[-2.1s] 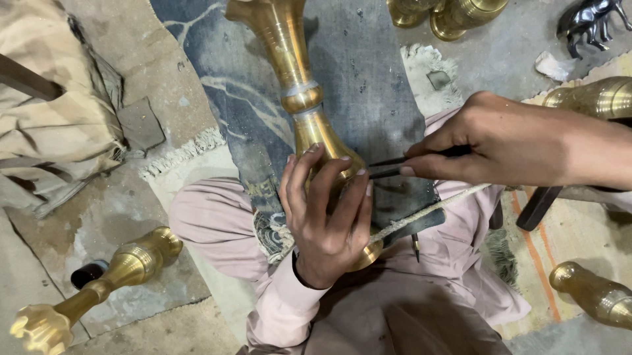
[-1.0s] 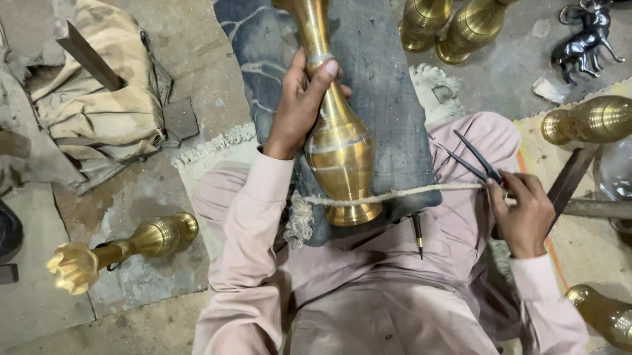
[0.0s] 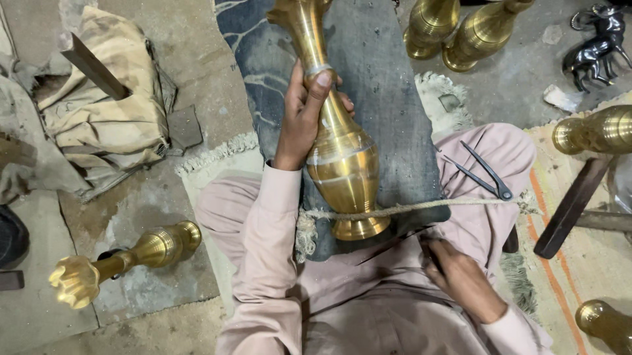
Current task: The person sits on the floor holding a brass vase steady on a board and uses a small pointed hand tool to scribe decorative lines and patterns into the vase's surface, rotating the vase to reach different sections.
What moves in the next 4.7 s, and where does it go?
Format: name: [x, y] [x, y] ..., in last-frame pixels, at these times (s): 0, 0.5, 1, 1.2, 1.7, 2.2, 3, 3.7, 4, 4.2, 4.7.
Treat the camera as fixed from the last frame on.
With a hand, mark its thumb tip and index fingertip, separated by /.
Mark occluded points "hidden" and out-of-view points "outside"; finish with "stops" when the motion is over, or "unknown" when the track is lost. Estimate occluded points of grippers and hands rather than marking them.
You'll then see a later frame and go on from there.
pointed black scribing pen with gold band: [427, 250] [407, 186] [387, 132] [375, 135] [351, 125] [353, 126] [355, 118] [361, 112] [366, 116] [367, 112] [372, 115]
left hand: [324, 78]/[321, 48] [323, 86]/[305, 47] [330, 92]/[317, 52] [330, 93]/[317, 54] [328, 92]/[315, 53] [330, 93]/[317, 56] [331, 91]/[319, 54] stops
right hand: [429, 266]/[427, 245] [439, 217]/[441, 200] [396, 167]/[401, 148] [380, 160]/[386, 140] [362, 151]/[366, 139] [361, 149]/[364, 139] [361, 145]/[365, 136] [364, 146]/[369, 136] stops

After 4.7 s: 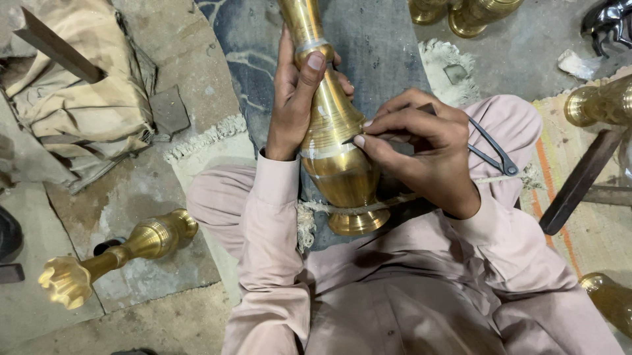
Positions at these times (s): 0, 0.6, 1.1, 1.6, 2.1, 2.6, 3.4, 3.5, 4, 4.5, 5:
brass vase with fluted rim and grey bands: [330, 110] [331, 112] [334, 114] [336, 119] [337, 122] [338, 126] [340, 128] [340, 128] [341, 129] [343, 129] [345, 133]
pointed black scribing pen with gold band: [366, 133] [372, 148] [375, 150] [378, 160] [383, 172] [384, 185] [388, 195] [386, 190] [389, 194] [395, 210] [406, 222]
left hand: [316, 62]/[300, 10] [315, 65]/[297, 14] [319, 64]/[305, 15] [321, 70]/[313, 26] [321, 75]/[312, 30] [322, 78]/[315, 33] [325, 81]/[318, 39] [325, 83]/[320, 41] [326, 83]/[320, 41] [329, 85]/[321, 41] [335, 85]/[326, 42]
right hand: [365, 141]/[371, 128] [367, 154]/[373, 144] [374, 157]/[381, 146] [377, 165]/[383, 156] [378, 177]/[387, 169] [379, 188]/[388, 178] [382, 199]/[390, 189] [380, 196]/[390, 187] [383, 201]/[394, 192] [388, 215]/[395, 205] [399, 224]/[405, 215]

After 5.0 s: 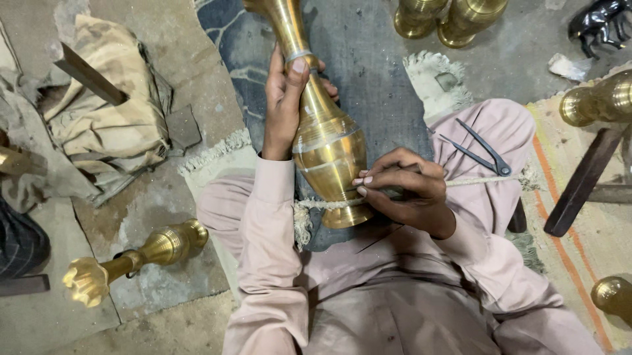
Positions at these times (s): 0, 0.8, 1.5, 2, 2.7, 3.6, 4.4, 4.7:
brass vase with fluted rim and grey bands: [317, 112] [325, 119] [318, 109] [307, 95] [310, 104] [304, 109] stops
pointed black scribing pen with gold band: [368, 185] [440, 178] [419, 148] [388, 113] [362, 115] [332, 119] [330, 122] [331, 126]
left hand: [300, 65]/[296, 33] [332, 71]/[304, 31] [325, 61]/[301, 22] [311, 47]/[292, 10] [310, 52]/[292, 14] [303, 60]/[289, 24] stops
right hand: [364, 188]/[366, 177] [433, 184]/[442, 173] [414, 156]/[422, 140] [382, 124]/[390, 93] [356, 127]/[360, 91] [329, 124]/[332, 113] stops

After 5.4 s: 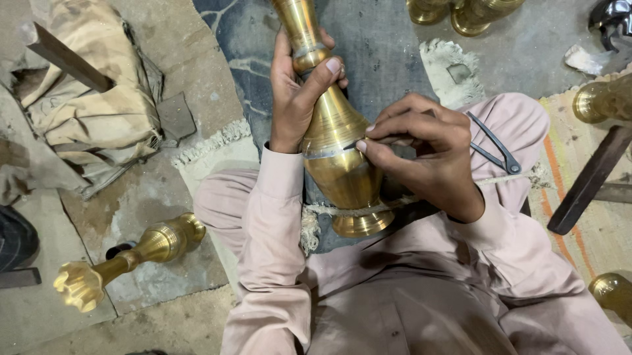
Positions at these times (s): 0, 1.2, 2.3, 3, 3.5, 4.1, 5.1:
pointed black scribing pen with gold band: [368, 141] [378, 156] [384, 170] [387, 162] [382, 148] [384, 153] [386, 155]
left hand: [333, 65]/[314, 21] [339, 64]/[320, 24] [341, 64]/[323, 25] [342, 64]/[324, 24] [328, 53]/[314, 24] stops
right hand: [368, 146]/[373, 135] [375, 162]/[384, 152] [379, 176]/[390, 164] [381, 169]/[393, 159] [378, 154]/[384, 144] [379, 156]/[386, 148] [384, 161]/[392, 151]

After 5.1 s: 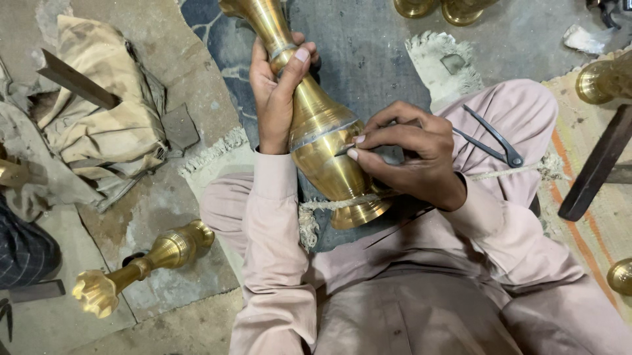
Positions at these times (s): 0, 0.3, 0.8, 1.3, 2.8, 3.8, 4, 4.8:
brass vase with fluted rim and grey bands: [312, 106] [312, 107] [313, 108] [314, 109] [328, 121] [313, 117] [310, 112] [306, 116]
pointed black scribing pen with gold band: [358, 147] [360, 152] [363, 158] [370, 175] [495, 178] [405, 145] [369, 127] [336, 125]
left hand: [303, 54]/[289, 27] [301, 53]/[288, 29] [301, 54]/[289, 30] [302, 56]/[288, 30] [324, 69]/[304, 26] [306, 57]/[284, 14] [305, 50]/[281, 5] [302, 56]/[275, 10]
right hand: [358, 152]/[363, 142] [357, 159]/[363, 149] [360, 165]/[366, 153] [364, 178]/[370, 167] [484, 181]/[497, 168] [398, 155]/[406, 135] [365, 137]/[371, 115] [334, 131]/[337, 119]

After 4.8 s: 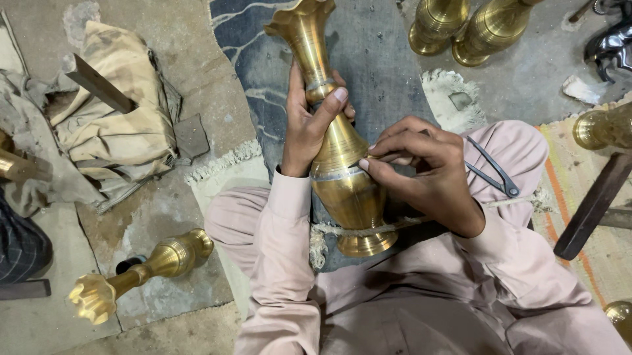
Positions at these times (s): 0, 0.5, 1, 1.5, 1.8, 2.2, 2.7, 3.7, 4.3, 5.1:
pointed black scribing pen with gold band: [371, 159] [373, 160] [379, 176] [380, 175] [384, 186] [388, 192] [388, 191] [392, 205] [392, 199] [393, 207]
left hand: [342, 93]/[320, 49] [344, 94]/[323, 54] [344, 95]/[324, 55] [345, 97]/[326, 60] [346, 95]/[329, 62] [349, 94]/[332, 66] [349, 96]/[335, 68] [349, 96]/[335, 69] [350, 97]/[336, 72] [350, 96]/[337, 74]
right hand: [369, 164]/[373, 154] [370, 166]/[376, 156] [374, 178]/[381, 169] [375, 180]/[384, 170] [377, 187]/[387, 179] [381, 195]/[390, 186] [383, 196]/[394, 186] [386, 207]/[395, 199] [387, 205]/[396, 195] [387, 210]/[396, 200]

